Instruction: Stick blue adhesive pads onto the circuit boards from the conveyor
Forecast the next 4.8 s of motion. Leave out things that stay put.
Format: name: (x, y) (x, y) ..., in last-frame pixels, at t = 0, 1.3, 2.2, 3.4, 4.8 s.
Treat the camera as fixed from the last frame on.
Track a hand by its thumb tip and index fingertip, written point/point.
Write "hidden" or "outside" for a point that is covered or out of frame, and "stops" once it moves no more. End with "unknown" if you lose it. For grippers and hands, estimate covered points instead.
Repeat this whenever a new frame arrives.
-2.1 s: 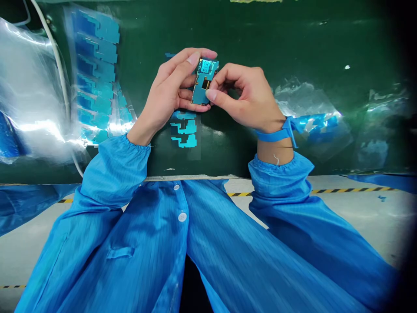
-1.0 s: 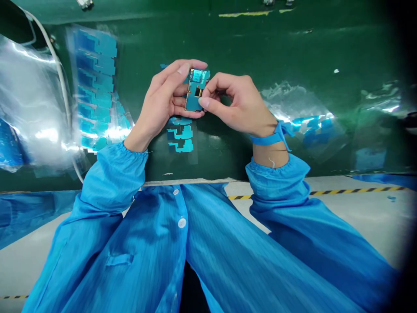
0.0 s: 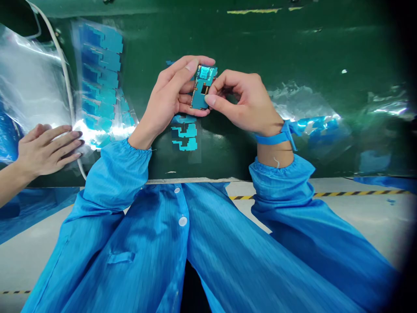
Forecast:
circuit board with blue adhesive pads: (203, 87) (203, 87) (203, 87) (204, 75) (201, 74)
left hand: (206, 63)/(215, 66) (208, 66)/(214, 66) (206, 66)/(214, 67) (211, 89)/(211, 47) (212, 75)/(208, 49)
right hand: (201, 102)/(211, 101) (200, 102)/(211, 101) (199, 101)/(210, 102) (205, 88)/(213, 92) (209, 83)/(210, 99)

